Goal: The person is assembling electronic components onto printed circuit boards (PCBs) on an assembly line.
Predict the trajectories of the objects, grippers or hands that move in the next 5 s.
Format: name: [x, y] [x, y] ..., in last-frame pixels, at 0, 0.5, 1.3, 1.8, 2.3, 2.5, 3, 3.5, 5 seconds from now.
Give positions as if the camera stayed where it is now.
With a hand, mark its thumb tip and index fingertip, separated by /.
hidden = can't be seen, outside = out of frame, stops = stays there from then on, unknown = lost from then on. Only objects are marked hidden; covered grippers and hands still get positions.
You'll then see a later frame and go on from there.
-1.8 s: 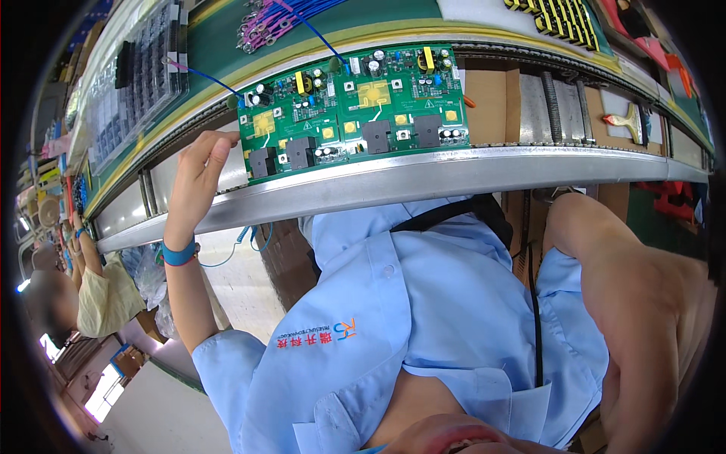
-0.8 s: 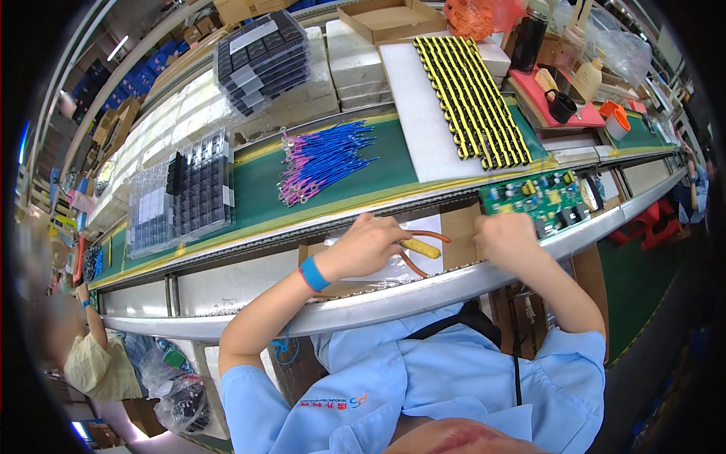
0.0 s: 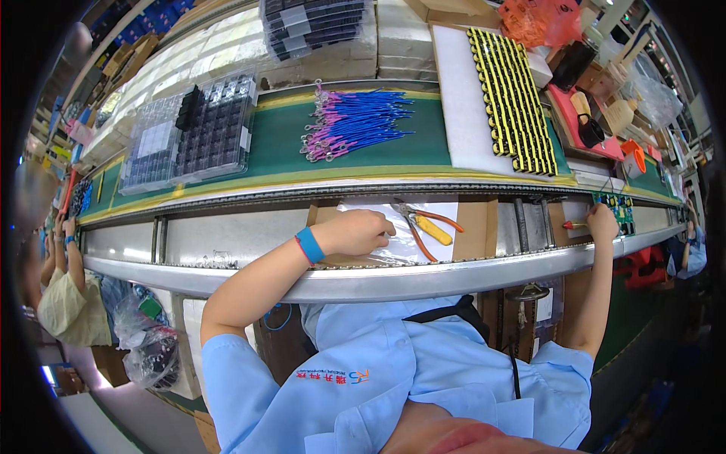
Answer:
left hand: [385, 243]/[390, 235] [373, 237]/[372, 235] [366, 238]/[362, 234] [374, 237]/[371, 229] [361, 240]/[360, 230] [359, 239]/[359, 229] unknown
right hand: [588, 210]/[594, 211] [443, 233]/[451, 225] [437, 246]/[435, 244] [438, 250]/[444, 243] [431, 250]/[435, 246] [432, 249]/[434, 245] [429, 252]/[434, 245] [432, 246]/[433, 243] [439, 245]/[445, 232]

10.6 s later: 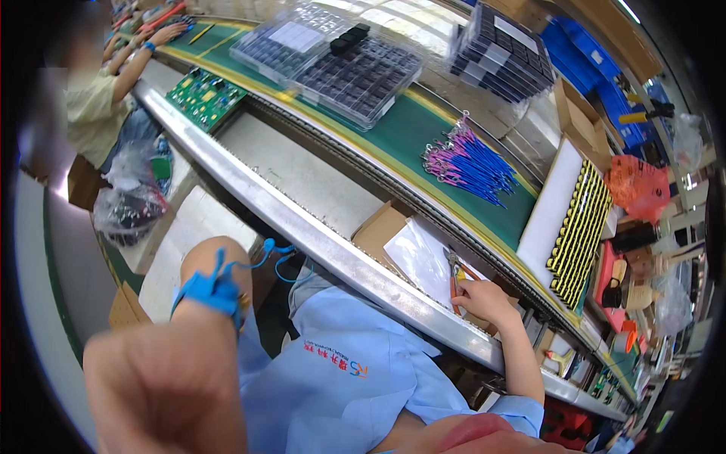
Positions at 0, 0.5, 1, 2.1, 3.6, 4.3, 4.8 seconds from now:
green circuit board: [206, 98] [206, 98] [212, 97] [286, 138] [434, 256] stops
right hand: [455, 303]/[463, 298] [458, 306]/[469, 302] [462, 309]/[471, 300] [471, 299]/[474, 288] [443, 142]/[440, 133] [369, 34]/[373, 23] [372, 38]/[375, 27]

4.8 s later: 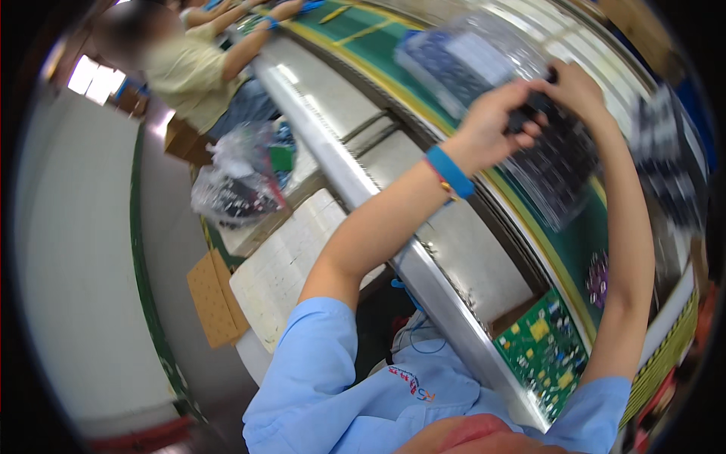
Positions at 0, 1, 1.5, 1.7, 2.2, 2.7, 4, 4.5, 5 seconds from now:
black relay: [518, 119] [541, 359] [527, 364] [532, 368] stops
black relay: [538, 104] hidden hidden hidden [542, 343] [519, 339] [518, 344] stops
black relay: hidden [594, 401] [571, 418] [559, 410] [551, 399] stops
black relay: hidden [596, 412] [581, 428] [575, 421] hidden hidden [574, 415] [568, 420] [559, 414]
left hand: [518, 80]/[540, 88] [523, 361]/[555, 349] [507, 366]/[537, 356] [509, 370]/[541, 359] [537, 356]/[552, 329] [502, 345]/[534, 328] [509, 342]/[530, 333] [615, 301]/[624, 287] [627, 287]/[627, 272]
right hand: [548, 85]/[549, 70] [594, 414]/[599, 377] [564, 431]/[580, 397] [556, 422]/[576, 391] [540, 405]/[564, 381] [539, 404]/[560, 380] [554, 422]/[575, 402] [554, 430]/[573, 407] [548, 423]/[571, 403]

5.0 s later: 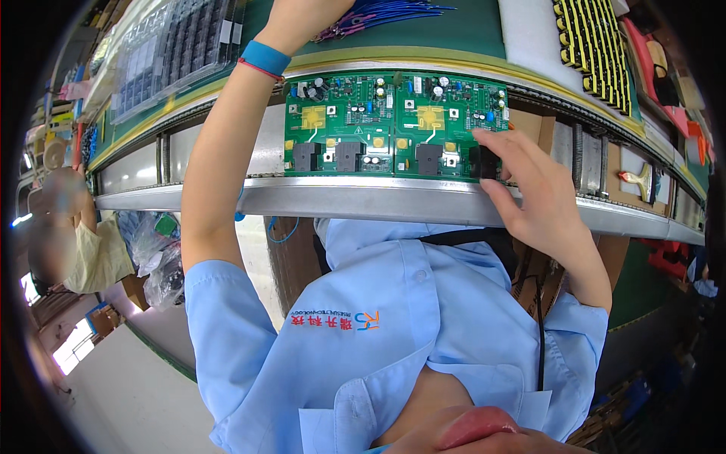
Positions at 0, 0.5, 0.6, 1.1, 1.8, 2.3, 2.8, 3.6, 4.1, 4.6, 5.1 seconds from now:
blue wire with ring terminal: hidden hidden hidden [399, 29] [405, 65] [406, 69] [407, 74] [413, 32] stops
blue wire with ring terminal: hidden hidden hidden hidden hidden [353, 9] hidden hidden [306, 80] hidden hidden
yellow and black transformer: hidden hidden hidden hidden [606, 59] [583, 73] [508, 114] [524, 110] [531, 114] [518, 111] [490, 104]
yellow and black transformer: hidden hidden hidden hidden hidden [587, 95] [528, 117] [540, 110] hidden hidden hidden
left hand: outside outside outside [421, 34]/[421, 25] [393, 61]/[402, 59] [397, 78]/[403, 69] [409, 69]/[418, 58] [301, 10]/[302, 7] [285, 71]/[282, 71] [281, 75]/[278, 76] [288, 79]/[280, 82]
right hand: [494, 184]/[479, 136] [488, 172]/[474, 119] [512, 122]/[506, 69] [572, 66]/[571, 39] [602, 60]/[604, 41] [594, 66]/[567, 46] [507, 109]/[501, 80] [496, 103]/[493, 80] [492, 95]/[489, 88] [464, 92]/[460, 89] [442, 97]/[435, 91]

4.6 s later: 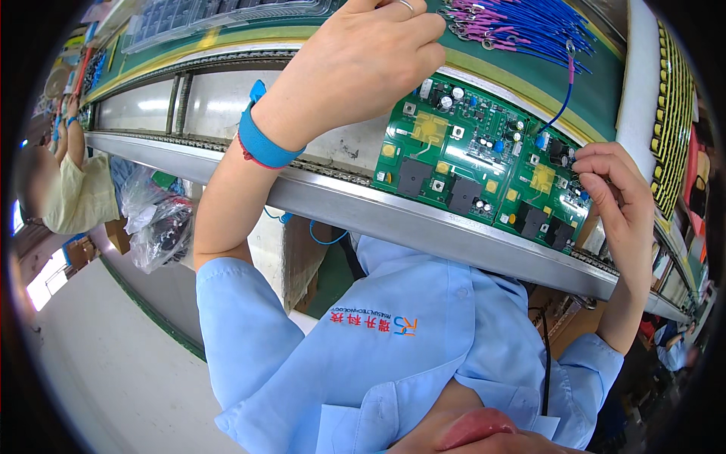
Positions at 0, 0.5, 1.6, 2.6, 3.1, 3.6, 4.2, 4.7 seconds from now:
green circuit board: [499, 162] [499, 162] [499, 162] [499, 162] [536, 168] [618, 226] [654, 261] [666, 276]
yellow and black transformer: [580, 168] [558, 152] hidden [490, 112] [490, 112] [490, 112] hidden hidden
left hand: [416, 61]/[412, 61] [423, 71]/[414, 71] [393, 24]/[401, 3] outside outside outside outside outside
right hand: [588, 178]/[583, 171] [573, 176]/[568, 166] [477, 195]/[442, 120] [326, 247]/[324, 237] [400, 189]/[399, 182] [551, 221]/[561, 219] [636, 243]/[639, 243] [660, 244]/[662, 244]

